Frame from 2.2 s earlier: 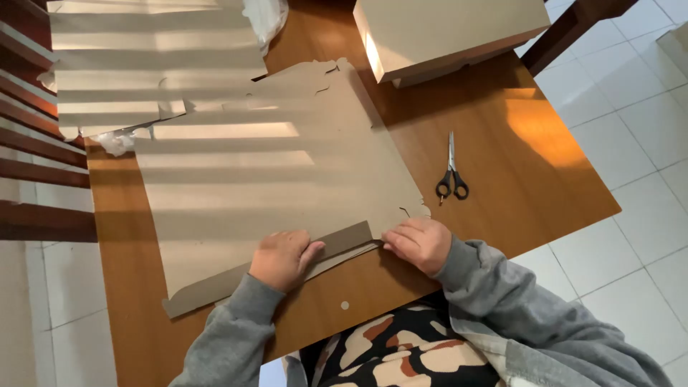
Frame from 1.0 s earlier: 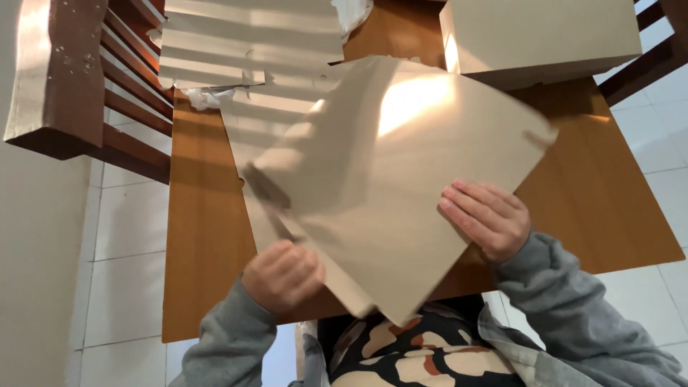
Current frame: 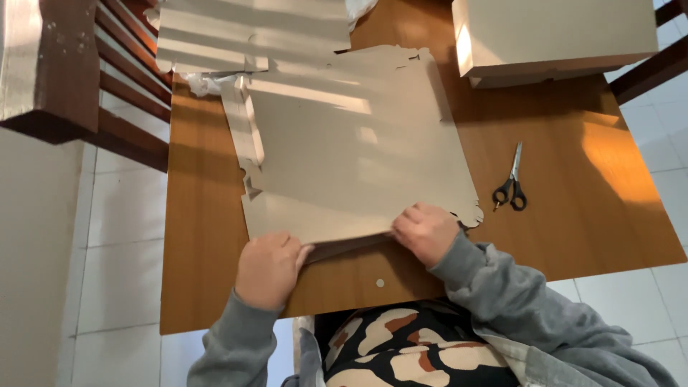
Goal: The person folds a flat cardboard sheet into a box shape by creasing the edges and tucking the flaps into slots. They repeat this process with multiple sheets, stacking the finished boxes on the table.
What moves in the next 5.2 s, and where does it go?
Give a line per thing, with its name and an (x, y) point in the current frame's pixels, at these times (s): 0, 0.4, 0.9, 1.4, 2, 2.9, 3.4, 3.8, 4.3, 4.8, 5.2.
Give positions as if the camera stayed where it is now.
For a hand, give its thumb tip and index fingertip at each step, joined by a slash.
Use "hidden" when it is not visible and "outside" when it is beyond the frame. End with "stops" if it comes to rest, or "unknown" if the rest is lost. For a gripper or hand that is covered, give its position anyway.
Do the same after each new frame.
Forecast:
brown cardboard box blank: (355, 156) (350, 155) (348, 153) (348, 151) (340, 154) (376, 181) (370, 154) (366, 154) (359, 155) (360, 148) (354, 153)
left hand: (312, 247)/(294, 256) (358, 226)/(332, 224) (309, 236)/(277, 233) (357, 225)/(339, 235) (336, 221)/(312, 234) (295, 224)/(287, 226) (333, 276)/(329, 236) (324, 241)/(313, 246) (329, 221)/(297, 219) (352, 220)/(327, 221) (343, 209)/(321, 224)
right hand: (389, 228)/(398, 225) (358, 219)/(384, 205) (434, 201)/(442, 186) (451, 238)/(452, 198) (429, 219)/(443, 209) (454, 207)/(440, 198) (419, 214)/(406, 202) (370, 244)/(370, 229) (335, 227)/(364, 207) (367, 237)/(370, 201) (382, 240)/(380, 223)

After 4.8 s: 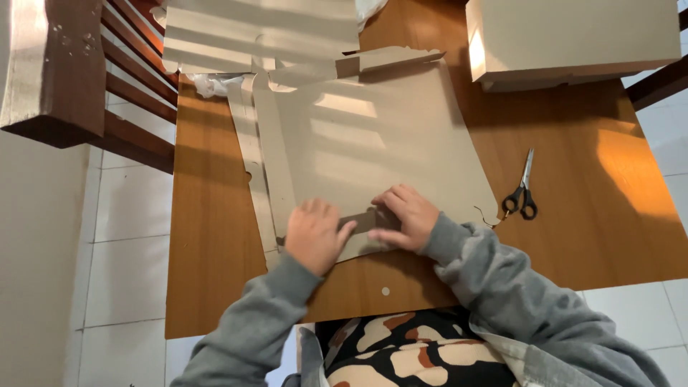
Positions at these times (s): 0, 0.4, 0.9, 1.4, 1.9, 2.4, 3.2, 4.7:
brown cardboard box blank: (365, 151) (359, 155) (356, 150) (349, 158) (344, 149) (342, 150) (350, 156) (380, 142)
left hand: (357, 222)/(332, 223) (348, 211)/(326, 225) (350, 211)/(328, 224) (345, 261)/(319, 225) (383, 226)/(357, 219) (379, 219)/(372, 214) (398, 234)/(366, 232) (345, 224)/(304, 222)
right hand: (371, 239)/(375, 203) (387, 243)/(384, 225) (387, 209)/(393, 204) (415, 247)/(410, 225) (394, 220)/(416, 209) (420, 276)/(425, 217) (456, 200)/(463, 165) (428, 210)/(456, 207)

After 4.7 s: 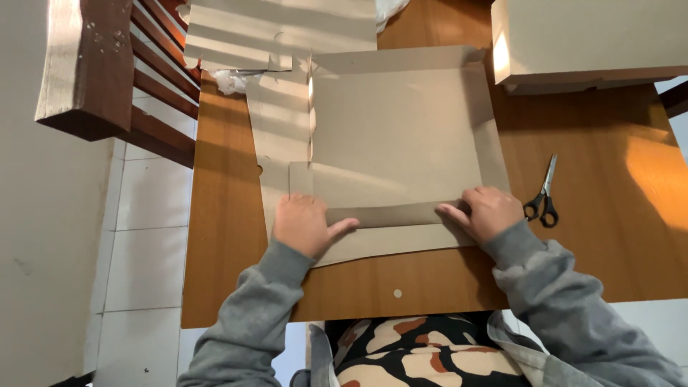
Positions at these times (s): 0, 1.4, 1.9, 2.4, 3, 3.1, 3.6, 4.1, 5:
brown cardboard box blank: (396, 140) (367, 146) (362, 143) (359, 140) (359, 139) (357, 138) (357, 136) (357, 131) (359, 131)
left hand: (356, 221)/(317, 218) (371, 253)/(365, 233) (398, 239)/(390, 238) (395, 232)/(388, 237) (406, 243)/(403, 238) (408, 244)/(403, 241) (332, 238)/(328, 237) (396, 223)/(390, 220) (386, 222)/(380, 220)
right hand: (441, 210)/(471, 208) (396, 254)/(398, 247) (426, 254)/(425, 252) (426, 239)/(432, 239) (424, 243)/(427, 240) (424, 242)/(427, 240) (431, 236)/(434, 234) (429, 226)/(437, 226) (428, 226)/(435, 224)

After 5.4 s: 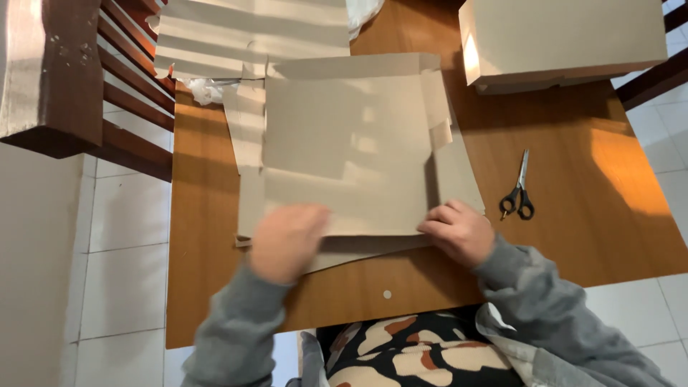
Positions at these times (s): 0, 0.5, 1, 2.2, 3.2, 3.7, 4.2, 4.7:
brown cardboard box blank: (344, 148) (323, 137) (344, 136) (325, 127) (323, 166) (317, 165) (316, 145) (317, 138)
left hand: (323, 222)/(322, 221) (243, 211)/(248, 186) (358, 242)/(360, 227) (373, 215)/(366, 212) (294, 252)/(307, 229) (335, 300)/(345, 234) (375, 241)/(364, 237) (371, 226)/(366, 225)
right hand: (426, 233)/(422, 227) (449, 160)/(440, 146) (381, 251)/(380, 245) (382, 213)/(393, 216) (422, 171)/(397, 162) (378, 270)/(377, 264) (401, 250)/(403, 246) (384, 226)/(394, 223)

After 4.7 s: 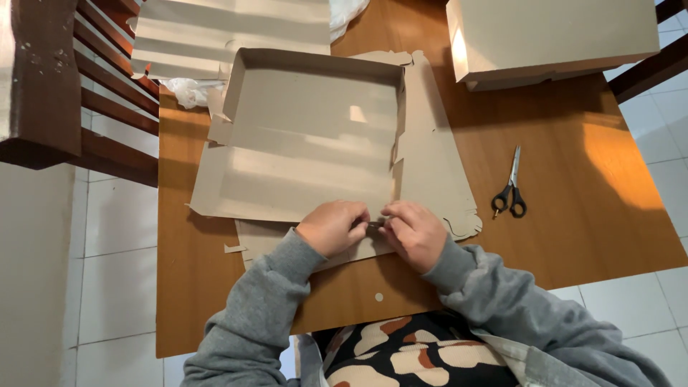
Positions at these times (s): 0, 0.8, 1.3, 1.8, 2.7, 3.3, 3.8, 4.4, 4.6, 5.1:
brown cardboard box blank: (310, 140) (340, 140) (349, 152) (347, 150) (299, 152) (294, 153) (307, 156) (321, 152) stops
left hand: (366, 227)/(361, 226) (318, 233)/(316, 232) (346, 309)/(358, 233) (332, 252)/(334, 250) (367, 226)/(366, 228) (361, 232)/(356, 228) (341, 237)/(337, 232) (334, 225)/(328, 227) (338, 222)/(326, 229) (331, 236)/(324, 240)
right hand: (378, 227)/(388, 224) (442, 197)/(441, 190) (404, 220)/(403, 228) (402, 220)/(406, 229) (398, 234)/(402, 228) (371, 231)/(381, 228) (398, 225)/(408, 221) (386, 215)/(389, 201) (390, 216)/(394, 214) (417, 200)/(437, 171)

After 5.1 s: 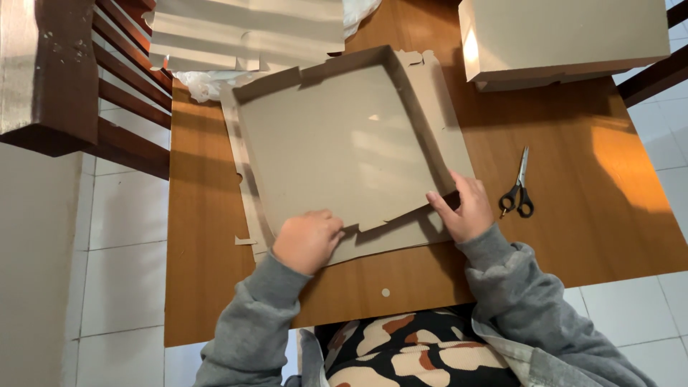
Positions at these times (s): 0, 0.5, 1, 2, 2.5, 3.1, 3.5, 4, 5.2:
brown cardboard box blank: (335, 151) (340, 163) (336, 156) (342, 159) (328, 142) (326, 138) (329, 143) (327, 147) (361, 150)
left hand: (339, 231)/(332, 235) (371, 237)/(363, 253) (377, 236)/(371, 249) (385, 276)/(372, 241) (363, 245)/(356, 245) (359, 232)/(352, 236) (356, 232)/(353, 234) (381, 232)/(371, 242) (361, 247)/(355, 248)
right hand: (426, 199)/(448, 170) (451, 161)/(458, 150) (422, 200)/(441, 160) (433, 182)/(447, 157) (382, 246)/(380, 239) (376, 249)/(378, 242) (403, 241)/(402, 239) (398, 245)/(392, 243) (400, 237)/(398, 238)

